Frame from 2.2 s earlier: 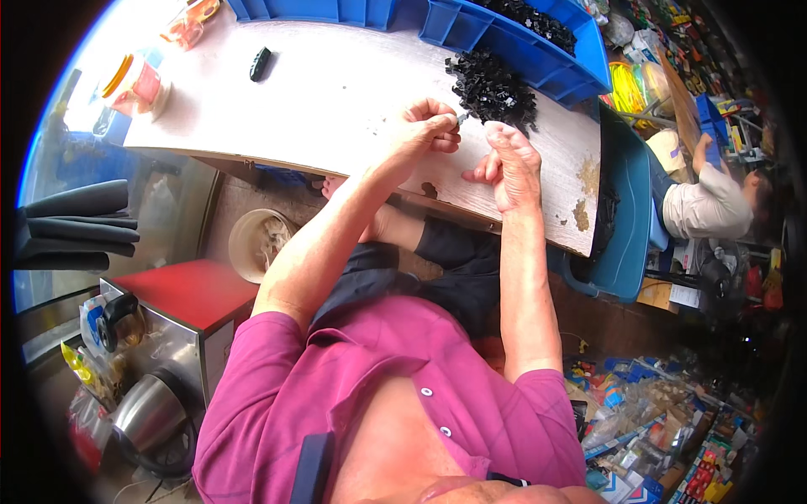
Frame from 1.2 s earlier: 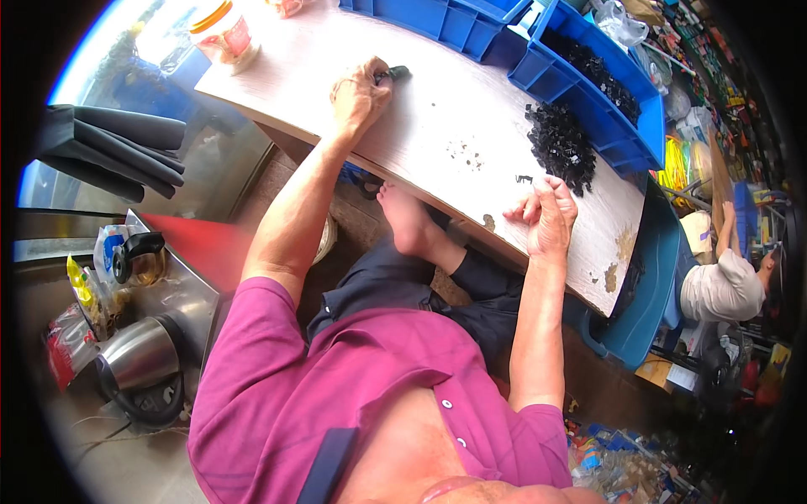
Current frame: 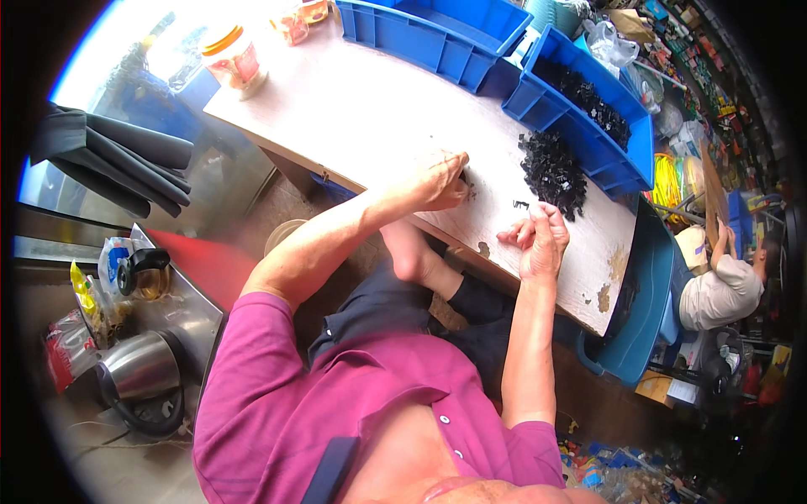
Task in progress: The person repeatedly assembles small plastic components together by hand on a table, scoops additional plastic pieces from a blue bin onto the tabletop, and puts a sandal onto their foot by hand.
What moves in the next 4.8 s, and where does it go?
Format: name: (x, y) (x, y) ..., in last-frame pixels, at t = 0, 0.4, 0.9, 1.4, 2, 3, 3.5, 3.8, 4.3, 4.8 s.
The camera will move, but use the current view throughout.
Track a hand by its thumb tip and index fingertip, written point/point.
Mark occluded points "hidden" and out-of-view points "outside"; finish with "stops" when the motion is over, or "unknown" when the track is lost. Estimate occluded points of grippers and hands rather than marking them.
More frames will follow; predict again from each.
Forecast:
black oblong plastic object: (463, 175) (486, 185) (522, 211) (530, 213) (540, 223) hidden hidden hidden hidden hidden
left hand: (451, 180)/(454, 168) (476, 188)/(477, 176) (520, 217)/(522, 206) (518, 196)/(517, 200) (508, 191)/(506, 193) (522, 218)/(522, 215) (523, 218)/(523, 214) (524, 222)/(525, 220) (522, 224)/(522, 219) (514, 226)/(514, 224)
right hand: (535, 209)/(534, 206) (542, 204)/(537, 202) (536, 210)/(537, 209) (531, 204)/(532, 204) (529, 207)/(521, 220) (589, 253)/(579, 250) (595, 253)/(583, 245) (595, 257)/(584, 249) (588, 254)/(579, 251) (586, 257)/(578, 252)

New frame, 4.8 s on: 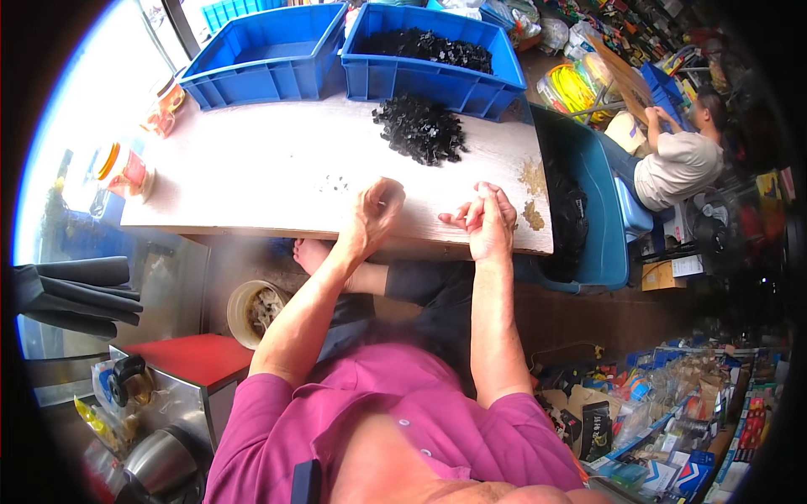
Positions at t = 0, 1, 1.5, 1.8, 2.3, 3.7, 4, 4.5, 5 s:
left hand: (399, 196)/(399, 193) (399, 197)/(399, 194) (401, 203)/(403, 198) (401, 200)/(403, 196) (403, 202)/(404, 198) (422, 41)/(410, 27) (434, 59)/(422, 29) (429, 68)/(422, 42) (419, 68)/(422, 52)
right hand: (487, 187)/(476, 187) (482, 186)/(472, 188) (481, 187)/(473, 188) (484, 185)/(476, 188) (484, 185)/(476, 190) (508, 110)/(504, 117) (505, 112)/(502, 118) (515, 115)/(512, 122) (513, 110)/(508, 119)

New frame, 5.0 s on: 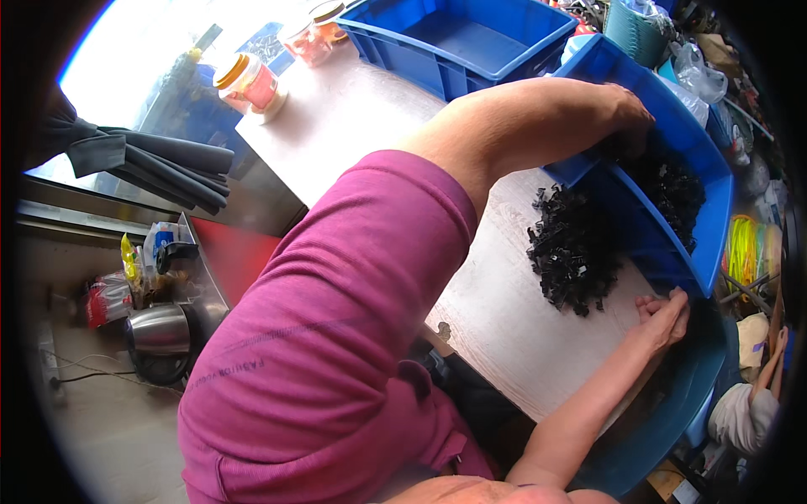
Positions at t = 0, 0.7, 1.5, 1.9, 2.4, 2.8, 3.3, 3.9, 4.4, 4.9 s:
handful of black plastic pieces: hidden hidden (662, 113) (654, 103) (672, 125) (692, 160) (605, 242) (606, 245) hidden hidden
left hand: (624, 157)/(638, 135) (626, 155)/(644, 135) (658, 142)/(663, 125) (650, 128)/(659, 111) (672, 152)/(677, 129) (695, 187)/(700, 159) (596, 258)/(627, 244) (597, 273)/(625, 251) (610, 148)/(628, 127) (596, 169)/(624, 140)
right hand: (681, 289)/(670, 291) (677, 287)/(669, 284) (678, 287)/(669, 288) (674, 280)/(668, 279) (671, 286)/(661, 284) (673, 286)/(662, 282) (675, 287)/(664, 283) (671, 286)/(659, 284) stops

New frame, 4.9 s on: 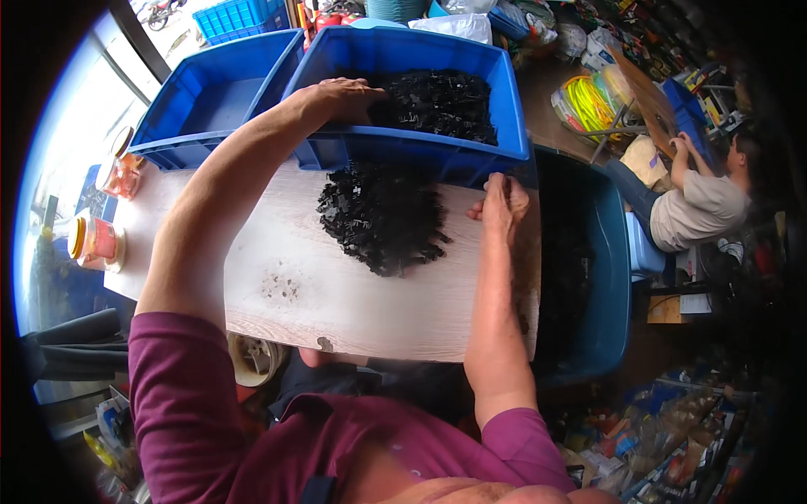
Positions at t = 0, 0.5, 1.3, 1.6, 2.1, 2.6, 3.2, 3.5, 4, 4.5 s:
handful of black plastic pieces: hidden hidden hidden hidden hidden (377, 83) (385, 71) (385, 68) (408, 73) (405, 184)
left hand: (372, 135)/(389, 94) (373, 131)/(383, 101) (384, 126)/(394, 101) (377, 129)/(390, 101) (368, 124)/(382, 97) (374, 102)/(388, 82) (385, 87)/(395, 65) (386, 84)/(396, 64) (425, 96)/(433, 64) (404, 197)/(430, 176)

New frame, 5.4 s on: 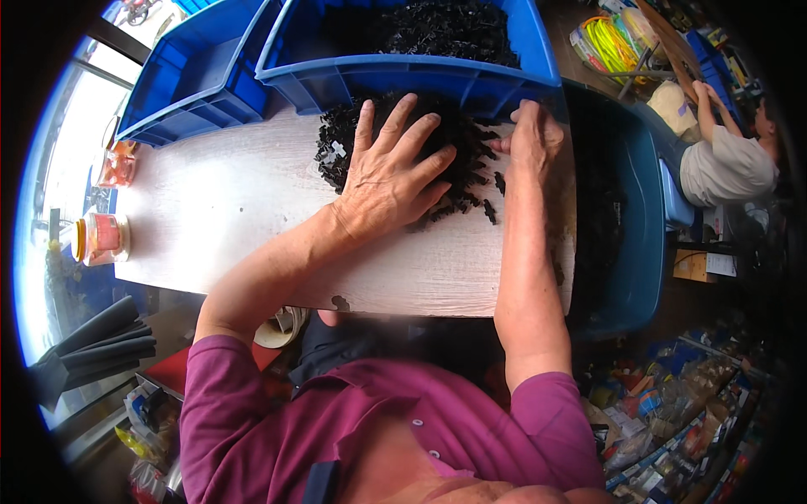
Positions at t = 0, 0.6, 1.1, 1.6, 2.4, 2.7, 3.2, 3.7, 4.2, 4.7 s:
left hand: (441, 186)/(452, 154) (480, 207)/(483, 197) (341, 238)/(350, 231) (296, 255)/(289, 248) (317, 248)/(307, 254) (315, 295)/(307, 293) (380, 282)/(374, 278) (391, 250)/(378, 251) (388, 268)/(377, 270) (375, 253)/(365, 259)
right hand: (527, 100)/(514, 112) (532, 99)/(521, 111) (530, 94)/(518, 105) (548, 97)/(537, 110) (612, 190)/(596, 196) (596, 225)/(579, 234) (588, 237)/(571, 249) (585, 240)/(571, 243) (575, 242)/(561, 250) (573, 235)/(560, 243)

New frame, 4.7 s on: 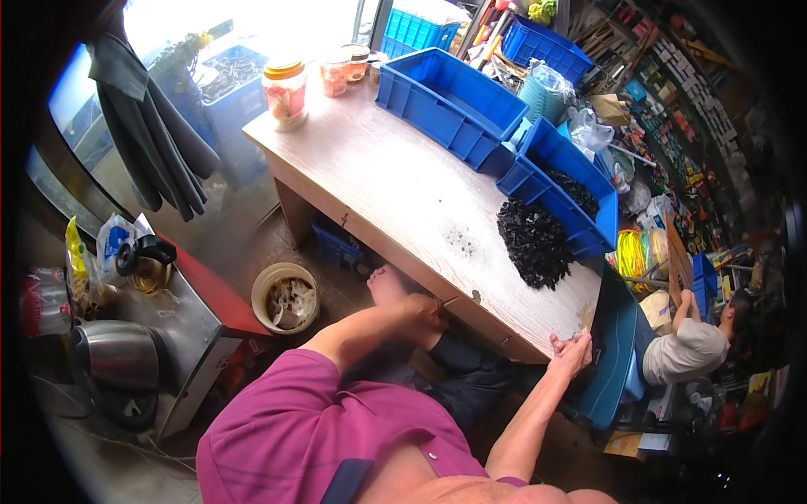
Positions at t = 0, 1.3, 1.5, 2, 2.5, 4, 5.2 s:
left hand: (433, 306)/(424, 306) (431, 305)/(426, 308) (432, 316)/(429, 316) (362, 262)/(362, 266) (356, 247)/(365, 249) (389, 291)/(383, 294) (397, 325)/(389, 307)
right hand: (590, 330)/(580, 335) (592, 327)/(581, 333) (590, 325)/(581, 331) (594, 328)/(584, 334) (590, 328)/(581, 334) (589, 328)/(578, 335) (442, 317)/(436, 322)

